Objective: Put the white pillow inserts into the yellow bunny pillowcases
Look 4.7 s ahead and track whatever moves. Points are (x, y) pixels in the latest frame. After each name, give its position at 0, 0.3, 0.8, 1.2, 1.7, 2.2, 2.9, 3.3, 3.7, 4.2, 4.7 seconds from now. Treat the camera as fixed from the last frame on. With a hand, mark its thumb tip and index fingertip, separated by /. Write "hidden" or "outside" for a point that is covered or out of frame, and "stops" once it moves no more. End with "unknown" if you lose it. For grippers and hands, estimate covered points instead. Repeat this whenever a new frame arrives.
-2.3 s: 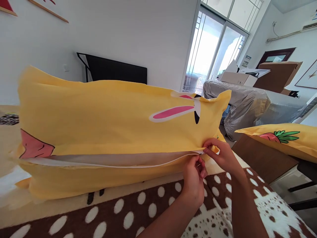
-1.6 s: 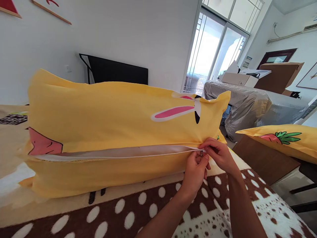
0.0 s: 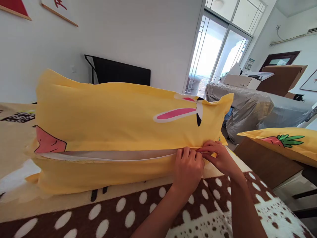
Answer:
pillow in yellow bunny pillowcase: (132, 136) (132, 136) (131, 136) (132, 135) (131, 137) (135, 137) (145, 137) (148, 137) (141, 142) (133, 143) (134, 143)
left hand: (198, 156)/(198, 160) (198, 156)/(198, 157) (195, 154)/(194, 157) (185, 149)/(186, 153) (181, 154)/(181, 162) (179, 154)/(181, 161) (168, 157)/(169, 165) (142, 165)/(144, 171) (137, 175)/(140, 178) (139, 185)/(144, 182) (142, 183)/(147, 180)
right hand: (200, 153)/(196, 153) (200, 153)/(196, 153) (200, 152)/(196, 152) (201, 151)/(194, 150) (191, 156)/(187, 154) (187, 152)/(184, 154) (184, 155)/(183, 156) (182, 154)/(181, 156) (171, 168)/(165, 166) (141, 156)/(139, 160) (140, 155)/(137, 161)

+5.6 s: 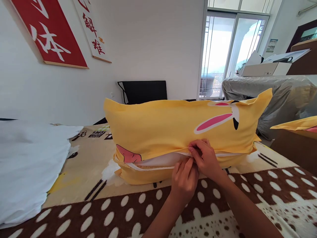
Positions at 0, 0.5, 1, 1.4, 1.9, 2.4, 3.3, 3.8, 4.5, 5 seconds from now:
pillow in yellow bunny pillowcase: (184, 139) (185, 140) (185, 139) (184, 139) (184, 139) (184, 138) (184, 137) (184, 137) (188, 138) (191, 137)
left hand: (195, 167)/(197, 168) (191, 165)/(193, 166) (185, 162)/(188, 167) (185, 160)/(187, 167) (179, 159)/(182, 163) (179, 159)/(182, 163) (163, 155)/(166, 159) (153, 155)/(156, 162) (132, 153)/(135, 157) (134, 157)/(134, 164)
right hand: (191, 147)/(190, 151) (191, 148)/(190, 151) (190, 148)/(189, 150) (190, 148)/(190, 150) (192, 148)/(190, 149) (188, 156)/(182, 156) (184, 152)/(183, 153) stops

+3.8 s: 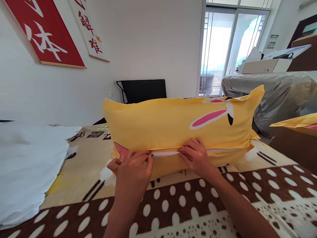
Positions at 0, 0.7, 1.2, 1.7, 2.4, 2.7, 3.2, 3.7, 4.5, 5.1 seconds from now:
pillow in yellow bunny pillowcase: (181, 137) (184, 137) (187, 137) (189, 136) (189, 136) (189, 136) (190, 136) (189, 136) (188, 136) (182, 137)
left hand: (148, 156)/(152, 163) (127, 154)/(130, 157) (129, 158)/(130, 165) (126, 156)/(123, 163) (127, 156)/(123, 160) (126, 157)/(125, 160) (126, 156)/(123, 160) (125, 156)/(123, 162) (118, 156)/(119, 164) (125, 156)/(126, 164)
right hand: (180, 152)/(180, 153) (181, 152)/(180, 153) (182, 151)/(180, 153) (183, 151)/(181, 153) (183, 151)/(181, 153) (183, 151)/(181, 153) (182, 153)/(181, 155) (182, 152)/(181, 154) (189, 148)/(184, 142) (221, 135)/(219, 134)

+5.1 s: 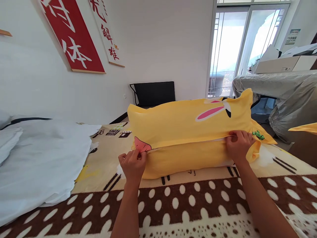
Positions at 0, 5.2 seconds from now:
pillow in yellow bunny pillowcase: (192, 137) (187, 181)
left hand: (140, 152)/(141, 159) (96, 189)/(93, 192)
right hand: (232, 136)/(230, 135) (285, 171)/(287, 172)

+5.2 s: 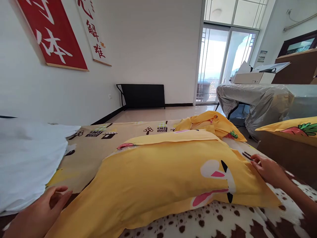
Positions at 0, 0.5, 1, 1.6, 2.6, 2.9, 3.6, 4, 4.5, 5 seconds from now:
pillow in yellow bunny pillowcase: (171, 177) (168, 174) (174, 177) (175, 179) (177, 144) (182, 142) (183, 142) (181, 143) stops
left hand: (74, 188)/(70, 193) (138, 146)/(140, 140) (129, 149)/(128, 151) (126, 150)/(123, 152) (97, 157)/(100, 152) (129, 153)/(134, 149) (129, 154)/(132, 151) (132, 154)/(136, 155) (130, 158)/(133, 163) (129, 156)/(132, 158)
right hand: (247, 162)/(249, 162) (210, 138)/(209, 140) (216, 142)/(216, 144) (216, 143)/(218, 146) (250, 140)/(247, 136) (233, 140)/(230, 140) (232, 142)/(229, 142) (230, 142)/(229, 142) (215, 146)/(214, 140) (211, 147)/(207, 148)

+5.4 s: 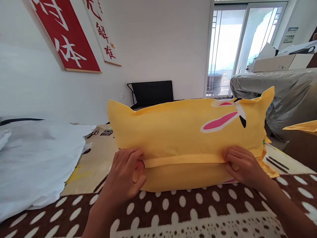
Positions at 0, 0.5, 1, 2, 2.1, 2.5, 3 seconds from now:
pillow in yellow bunny pillowcase: (191, 145) (190, 147) (188, 149) (181, 146) (180, 146) (179, 146) (184, 144)
left hand: (142, 167)/(146, 159) (168, 174)/(174, 171) (172, 170)/(177, 172) (167, 165)/(175, 161) (165, 165)/(173, 161) (162, 164)/(172, 161) (158, 156)/(157, 163)
right hand: (228, 160)/(230, 167) (231, 166)/(234, 172) (222, 163)/(222, 167) (236, 144)/(246, 160) (234, 142)/(237, 155) (223, 144)/(222, 154) (222, 149)/(221, 158)

